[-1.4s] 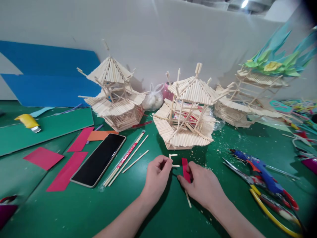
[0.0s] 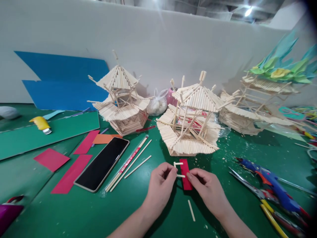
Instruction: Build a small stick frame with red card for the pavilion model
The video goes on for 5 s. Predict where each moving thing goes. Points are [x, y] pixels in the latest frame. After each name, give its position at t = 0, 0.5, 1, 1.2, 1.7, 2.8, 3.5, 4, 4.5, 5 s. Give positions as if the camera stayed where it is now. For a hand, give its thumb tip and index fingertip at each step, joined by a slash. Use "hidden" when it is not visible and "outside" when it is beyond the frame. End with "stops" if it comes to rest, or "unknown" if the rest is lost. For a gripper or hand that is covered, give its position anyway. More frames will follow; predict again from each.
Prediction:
folded red card strip: [186, 175] [184, 175] [183, 176] [183, 176] [183, 177] [183, 180] [184, 181] [183, 182] stops
right hand: [188, 174]/[187, 184] [187, 175]/[185, 182] [187, 177]/[184, 185] [187, 178]/[184, 185] [187, 179]/[184, 187] [186, 180]/[183, 188] [186, 181]/[185, 191] [186, 181]/[182, 185] [186, 183]/[185, 190] [184, 184]/[181, 184]

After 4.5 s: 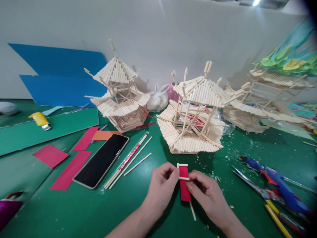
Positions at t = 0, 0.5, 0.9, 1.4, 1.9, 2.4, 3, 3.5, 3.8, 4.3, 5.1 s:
small wooden stick frame: [180, 171] [180, 171] [181, 172] [183, 173] [186, 172] [185, 171] [186, 170] [186, 171] [186, 171] [188, 173] [199, 195]
folded red card strip: [185, 183] [185, 184] [185, 184] [188, 186] [191, 185] [190, 184] [192, 183] [191, 183] [191, 183] [191, 182] [201, 183]
left hand: [181, 169]/[180, 179] [182, 169]/[180, 180] [183, 169]/[181, 179] [186, 170]/[184, 181] [186, 170]/[185, 178] [185, 170]/[184, 177] [187, 171]/[185, 179] [187, 172]/[184, 179] [187, 171]/[185, 179] [189, 175]/[190, 181] [186, 189]/[200, 185]
right hand: [188, 182]/[186, 189] [185, 183]/[182, 183] [186, 182]/[181, 178] [189, 179]/[184, 179] [190, 177]/[186, 180] [190, 178]/[187, 176] [191, 176]/[185, 178] [191, 177]/[188, 182] [190, 177]/[187, 180] [192, 180]/[189, 181] [204, 186]/[198, 182]

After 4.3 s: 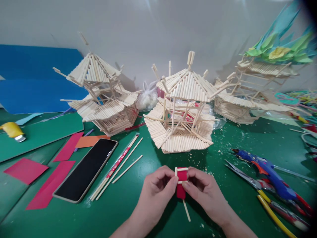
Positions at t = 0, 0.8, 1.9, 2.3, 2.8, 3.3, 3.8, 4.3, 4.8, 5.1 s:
small wooden stick frame: [178, 175] [190, 199] [180, 181] [179, 180] [181, 181] [180, 181] [178, 179] [181, 181] [183, 188] [182, 188]
folded red card strip: [182, 184] [192, 186] [186, 192] [186, 192] [187, 193] [188, 190] [190, 185] [188, 185] [188, 192] [189, 197]
left hand: [179, 178]/[180, 184] [177, 193]/[190, 188] [180, 180]/[183, 191] [181, 179]/[180, 191] [182, 182]/[184, 192] [179, 181]/[181, 192] [179, 177]/[177, 190] [181, 179]/[183, 186] [182, 184]/[182, 192] [183, 185]/[185, 194]
right hand: [183, 183]/[180, 183] [195, 187]/[188, 186] [188, 181]/[188, 190] [188, 179]/[186, 188] [187, 179]/[184, 187] [188, 178]/[183, 183] [191, 174]/[189, 180] [191, 174]/[188, 175] [192, 177]/[184, 173] [191, 181]/[190, 182]

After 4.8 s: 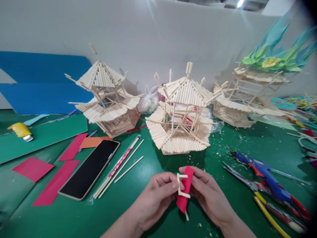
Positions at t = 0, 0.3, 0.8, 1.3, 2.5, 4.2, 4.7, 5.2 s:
blue hot glue gun: [264, 171] [264, 171] [264, 171] [264, 171] [264, 171] hidden hidden [225, 180]
small wooden stick frame: [181, 185] [181, 185] [177, 176] [176, 176] [175, 174] stops
folded red card strip: [185, 189] [186, 193] [188, 180] [184, 184] [182, 180] [180, 178] stops
left hand: [180, 182]/[180, 189] [181, 183]/[183, 191] [178, 175]/[179, 186] [177, 175]/[178, 187] [174, 173]/[174, 185] stops
right hand: [190, 176]/[183, 172] [189, 179]/[188, 181] [190, 173]/[188, 175] [186, 175]/[182, 174] [186, 171]/[181, 172] unknown

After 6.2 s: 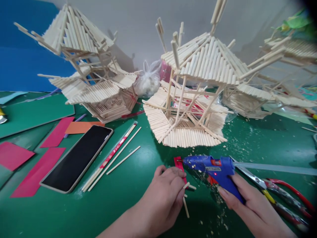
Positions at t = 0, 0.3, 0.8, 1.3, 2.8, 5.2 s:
blue hot glue gun: [216, 171] [213, 169] [211, 168] [211, 167] [217, 167] [247, 170]
right hand: [221, 190]/[215, 169] [216, 189]/[211, 169] [216, 187]/[211, 169] [215, 186]/[210, 169] [219, 185]/[215, 170] [246, 189]/[243, 184]

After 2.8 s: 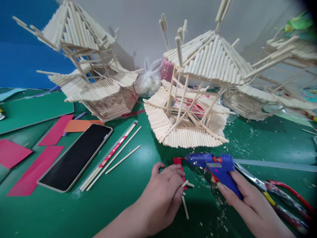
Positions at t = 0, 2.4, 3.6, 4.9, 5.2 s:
blue hot glue gun: [217, 168] [249, 172] hidden [263, 167] [263, 167]
small wooden stick frame: [186, 186] [189, 188] [191, 193] [176, 175] [167, 167]
left hand: [182, 188]/[189, 192] [185, 190]/[191, 198] [187, 194]/[194, 199] [174, 174]/[178, 183] [166, 167]/[170, 175]
right hand: [220, 187]/[216, 171] [247, 191]/[243, 186] unknown

